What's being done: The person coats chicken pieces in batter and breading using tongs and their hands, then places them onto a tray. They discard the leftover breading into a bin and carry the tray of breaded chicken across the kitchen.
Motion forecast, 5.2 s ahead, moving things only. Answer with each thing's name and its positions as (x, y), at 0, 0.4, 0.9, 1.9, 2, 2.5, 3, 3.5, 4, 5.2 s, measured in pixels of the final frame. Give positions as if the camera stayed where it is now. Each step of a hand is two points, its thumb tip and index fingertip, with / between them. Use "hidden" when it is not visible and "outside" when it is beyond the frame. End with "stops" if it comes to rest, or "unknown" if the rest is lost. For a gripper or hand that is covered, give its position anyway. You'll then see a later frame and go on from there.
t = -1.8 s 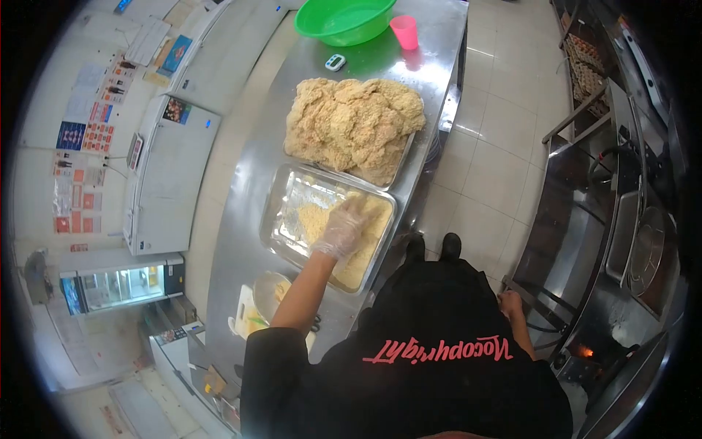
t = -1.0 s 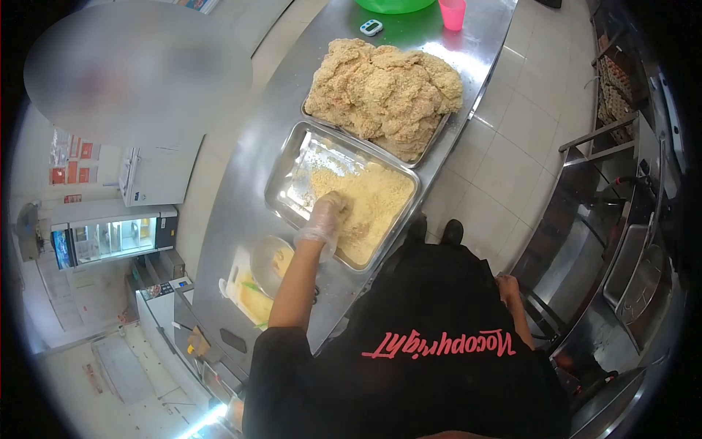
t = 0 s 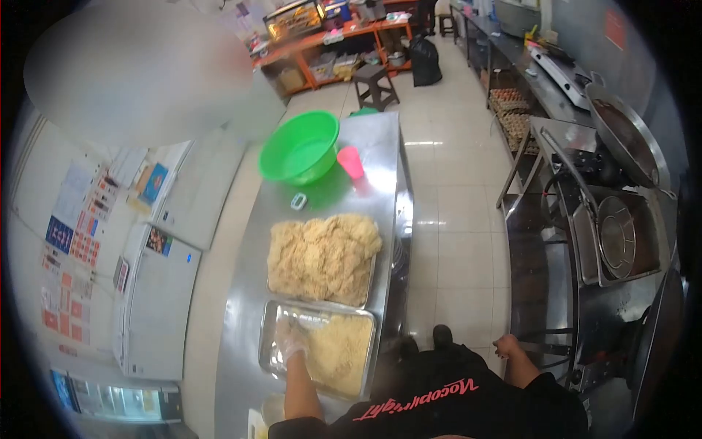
breaded chicken piece: (342, 360) (342, 360) (336, 355) (337, 354) (335, 353) (335, 355) (322, 346) (324, 360) (327, 357) (316, 339)
left hand: (293, 325)/(291, 318) (310, 327)/(313, 317) (353, 338)/(348, 324) (361, 339)/(360, 329) (363, 341)/(361, 329) (352, 336)/(351, 325) (329, 346)/(331, 337) (319, 353)/(319, 353) (312, 343)/(312, 343) (334, 362)/(324, 358)

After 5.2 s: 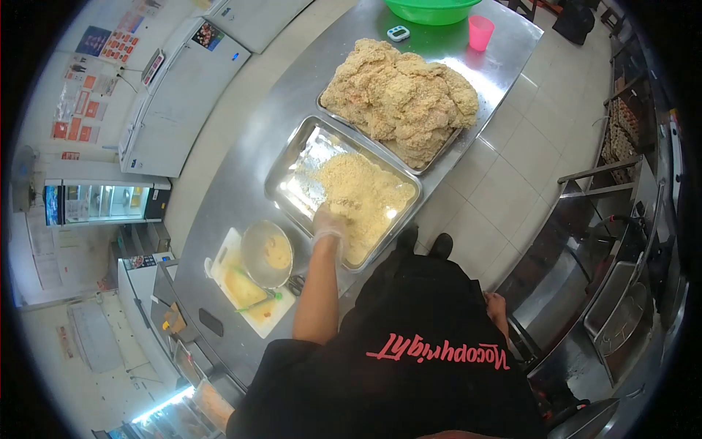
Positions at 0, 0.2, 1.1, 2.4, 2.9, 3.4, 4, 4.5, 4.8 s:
left hand: (352, 215)/(342, 204) (343, 204)/(332, 190) (365, 167)/(345, 147) (329, 184)/(322, 174) (324, 192)/(325, 180) (355, 223)/(327, 204) (352, 206)/(341, 193) (362, 183)/(353, 176) (380, 174)/(368, 155)
right hand: (485, 291)/(485, 297) (483, 291)/(482, 296) (486, 334)/(486, 334) (492, 295)/(489, 298) (488, 297)/(485, 301) (489, 302)/(487, 303) (488, 293)/(486, 295) (487, 301)/(485, 303) (491, 311)/(487, 313)

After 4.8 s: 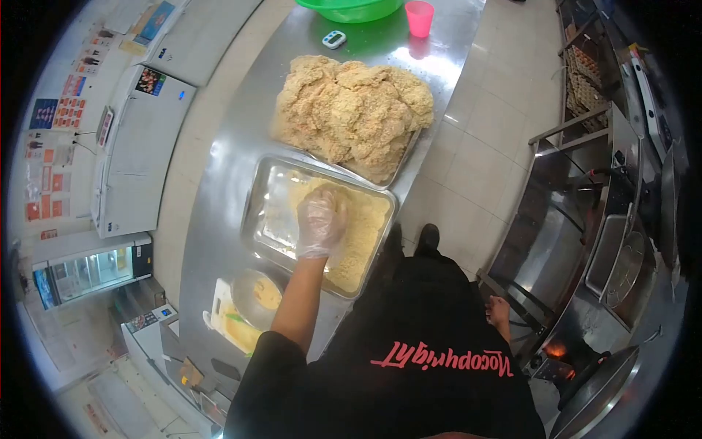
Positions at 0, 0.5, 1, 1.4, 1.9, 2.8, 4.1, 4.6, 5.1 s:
breaded chicken piece: (320, 206) (317, 203) (315, 211) (314, 199) (309, 198) (304, 196) (281, 199) (292, 211) (269, 208)
left hand: (346, 201)/(330, 182) (361, 218)/(359, 198) (335, 227)/(321, 211) (325, 196)/(306, 182) (328, 189)/(301, 172) (319, 191)/(295, 175) (282, 202)/(276, 199) (283, 208)/(272, 205) (269, 204)/(256, 199)
right hand: (490, 295)/(487, 298) (482, 290)/(479, 292) (482, 285)/(480, 288) (490, 281)/(489, 286) (473, 306)/(472, 309) (469, 308)/(470, 305) (473, 290)/(474, 289) (480, 281)/(479, 281) (474, 288)/(474, 290)

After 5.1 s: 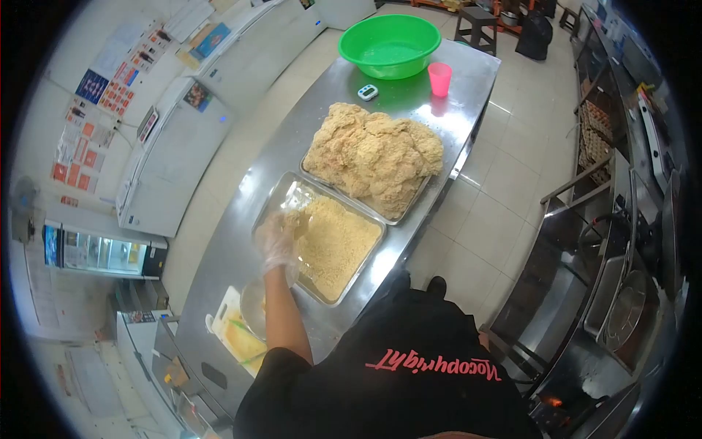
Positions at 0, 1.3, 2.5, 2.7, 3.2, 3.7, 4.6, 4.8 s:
left hand: (294, 221)/(284, 214) (298, 205)/(304, 203) (291, 226)/(305, 221) (303, 226)/(316, 225) (310, 231)/(321, 231) (295, 243)/(287, 235) (320, 251)/(318, 242) (323, 256)/(327, 247)
right hand: (472, 333)/(472, 336) (468, 314)/(469, 317) (319, 272)/(318, 263) (328, 271)/(330, 265) (312, 250)/(319, 268) (302, 270)/(298, 274) (314, 281)/(324, 285) (311, 272)/(318, 279)

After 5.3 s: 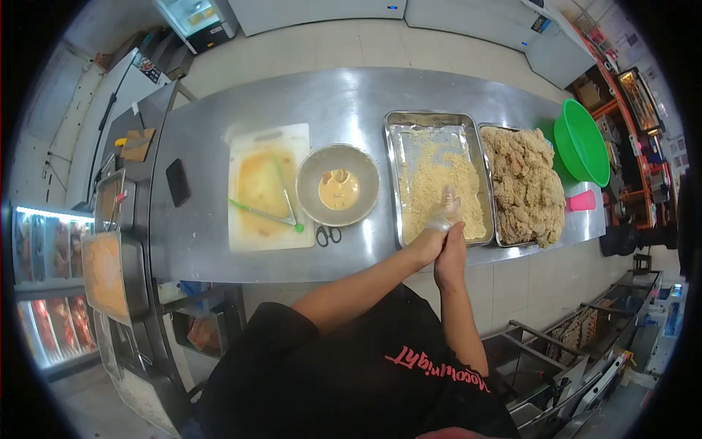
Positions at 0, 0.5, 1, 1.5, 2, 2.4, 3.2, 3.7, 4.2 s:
green-tipped metal tongs: (281, 213) (281, 213) (260, 214) (254, 210) (236, 190) (237, 189) (302, 160) (338, 188) (332, 184)
left hand: (453, 221)/(461, 213) (385, 265)/(379, 239) (208, 277)/(208, 261) (177, 242)/(184, 232) (188, 236)/(190, 227) (174, 246)/(182, 235) (188, 251)/(194, 241) (195, 241)/(201, 228) (198, 254)/(204, 242)
right hand: (461, 221)/(437, 216) (389, 282)/(370, 278) (270, 240)/(272, 231) (254, 228)/(257, 218) (249, 213)/(250, 194) (238, 205)/(246, 199) (304, 183)/(318, 176) (344, 201)/(363, 198) (339, 192)/(358, 188)

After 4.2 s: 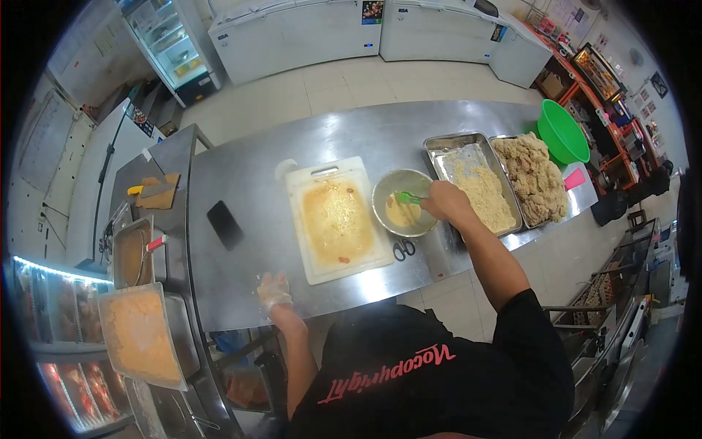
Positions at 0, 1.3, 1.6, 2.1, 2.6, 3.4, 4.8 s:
green-tipped metal tongs: (414, 200) (481, 227) (597, 359) outside (618, 404) (419, 210) hidden
left hand: (266, 296)/(269, 282) (325, 217)/(328, 207) (412, 201)/(410, 190) (449, 201)/(447, 190) (392, 205)/(396, 190) (256, 288)/(259, 276) (450, 210)/(451, 201)
right hand: (426, 204)/(436, 199) (475, 247)/(475, 253) (576, 366)/(570, 371) outside (599, 420)/(593, 427) (425, 220)/(430, 221) outside

